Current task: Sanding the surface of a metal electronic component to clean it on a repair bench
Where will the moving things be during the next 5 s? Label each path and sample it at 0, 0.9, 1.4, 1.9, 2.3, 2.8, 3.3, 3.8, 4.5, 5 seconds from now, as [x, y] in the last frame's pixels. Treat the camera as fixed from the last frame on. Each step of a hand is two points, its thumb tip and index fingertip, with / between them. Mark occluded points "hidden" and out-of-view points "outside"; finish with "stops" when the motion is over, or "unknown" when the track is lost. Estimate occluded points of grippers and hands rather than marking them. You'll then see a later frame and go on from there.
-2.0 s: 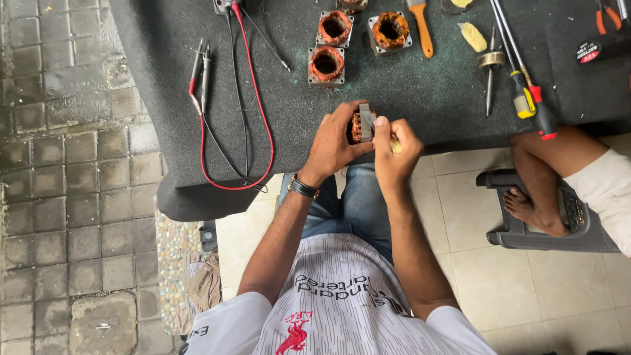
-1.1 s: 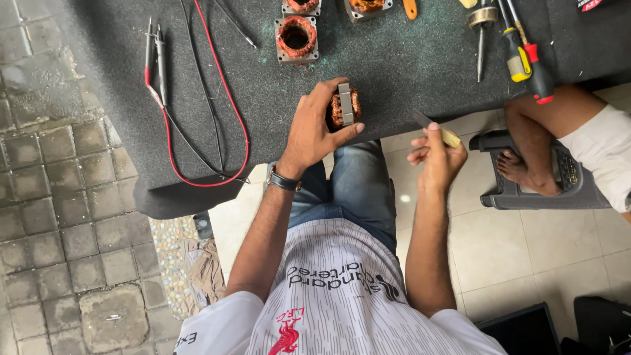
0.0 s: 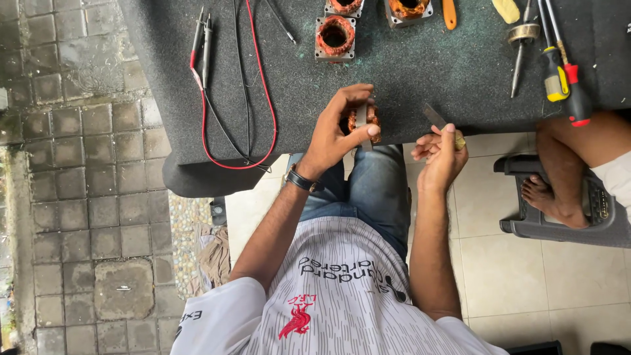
motor stator with copper windings: [362, 122] [374, 87] [378, 86] [375, 83] [375, 83] [378, 84] [369, 86] [366, 88] [367, 84] [369, 99]
small knife with pale yellow handle: [445, 126] [446, 114] [437, 92] [431, 99] [422, 90] [416, 95] [413, 90] [399, 87] [415, 92] [433, 109]
left hand: [380, 127]/[368, 93] [390, 98]/[382, 62] [395, 101]/[386, 65] [383, 64]/[384, 73] [388, 71]/[390, 68] [391, 71]/[391, 71] [383, 78]/[382, 67] [377, 84]/[375, 67] [391, 88]/[374, 62] [391, 120]/[370, 74]
right hand: [452, 126]/[434, 128] [453, 112]/[442, 118] [434, 87]/[432, 78] [425, 90]/[426, 79] [421, 90]/[425, 78] [416, 92]/[416, 83] [411, 94]/[414, 78] [400, 96]/[398, 74] [414, 97]/[416, 76] [423, 114]/[437, 94]

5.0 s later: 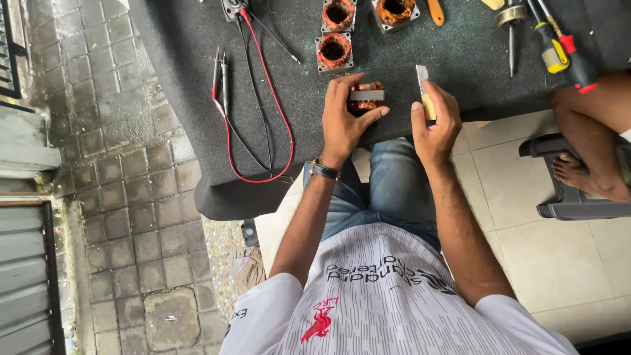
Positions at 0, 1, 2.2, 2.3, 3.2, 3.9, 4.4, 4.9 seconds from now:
motor stator with copper windings: [366, 97] [380, 90] stops
small knife with pale yellow handle: [426, 95] [412, 85] [394, 79] [392, 85] [392, 86] [398, 76] [392, 85] [391, 88]
left hand: [389, 112]/[362, 75] [405, 103]/[377, 73] [390, 108]/[383, 68] stops
right hand: [417, 101]/[426, 81] [416, 88]/[411, 87] [399, 80]/[403, 84] [397, 83]/[401, 89] [396, 88]/[401, 95] [402, 77]/[406, 83] [396, 86]/[400, 92] [395, 89]/[399, 95]

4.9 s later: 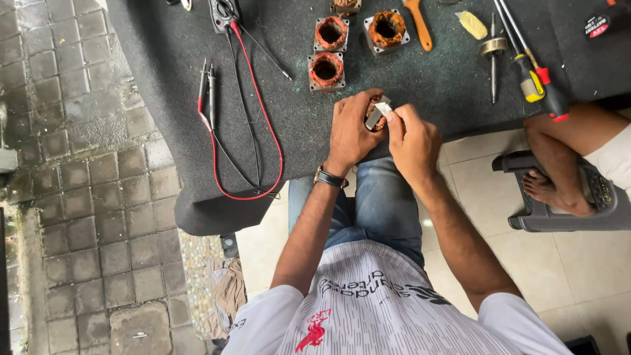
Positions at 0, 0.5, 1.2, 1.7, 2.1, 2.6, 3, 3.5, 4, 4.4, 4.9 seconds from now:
small knife with pale yellow handle: [386, 111] [388, 106] [390, 103] [384, 110] [389, 100] [392, 99] [383, 108] [390, 100] [388, 98] [384, 107] [387, 103]
right hand: [391, 113]/[394, 119] [393, 108]/[396, 114] [394, 102]/[399, 109] [390, 110]/[394, 115] [394, 99]/[397, 105] [397, 100]/[400, 106] [388, 108]/[391, 113] [395, 100]/[398, 107] [394, 99]/[397, 104] [389, 108]/[392, 111] [391, 103]/[394, 109]

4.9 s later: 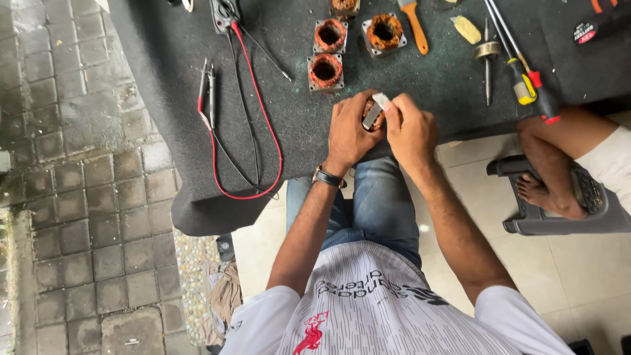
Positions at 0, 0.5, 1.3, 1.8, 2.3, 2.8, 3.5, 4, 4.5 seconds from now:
small knife with pale yellow handle: [385, 104] [387, 101] [388, 101] [411, 99] [409, 102] [413, 110] [416, 109] [420, 122] [403, 142]
left hand: [384, 129]/[377, 92] [383, 132]/[377, 92] [383, 133]/[376, 92] [390, 133]/[378, 93] [392, 125]/[382, 87] [395, 110]/[380, 81] [383, 106]/[384, 91] [378, 111]/[372, 96] [385, 139]/[367, 95]
right hand: [389, 104]/[392, 110] [391, 101]/[394, 106] [393, 101]/[397, 106] [414, 100]/[415, 93] [407, 105]/[403, 97] [398, 129]/[414, 95] [404, 117]/[407, 100] [406, 122]/[406, 107] [389, 139]/[383, 128]

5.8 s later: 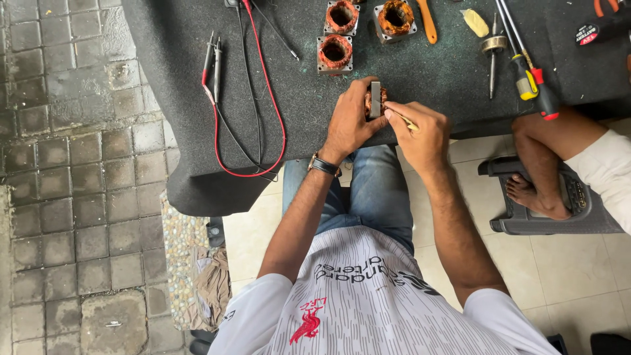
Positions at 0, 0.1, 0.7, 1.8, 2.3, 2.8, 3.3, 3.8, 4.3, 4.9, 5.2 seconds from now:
small knife with pale yellow handle: [402, 118] [401, 115] [390, 129] [391, 128] [390, 120] [389, 113] [391, 117] [390, 125] [391, 130] [392, 121] [395, 124]

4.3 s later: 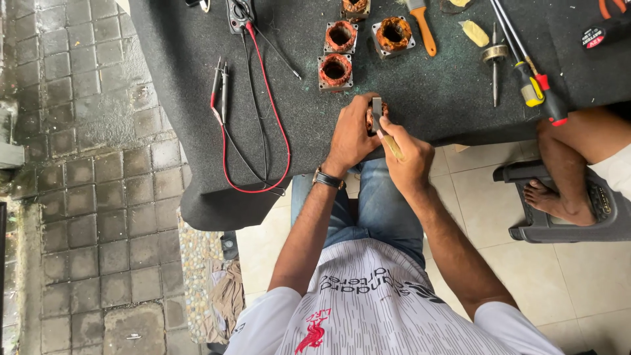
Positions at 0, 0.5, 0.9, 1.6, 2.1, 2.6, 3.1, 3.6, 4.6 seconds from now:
small knife with pale yellow handle: [390, 143] [391, 134] [394, 138] [391, 130] [390, 138] [391, 143] [391, 145] [387, 144] [389, 125]
right hand: [381, 131]/[381, 125] [381, 122]/[380, 116] [384, 124]/[383, 116] [383, 117]/[382, 111] [383, 125]/[381, 118] [382, 131]/[381, 124] [383, 134]/[383, 128] [378, 132]/[378, 128] [381, 113]/[380, 110]

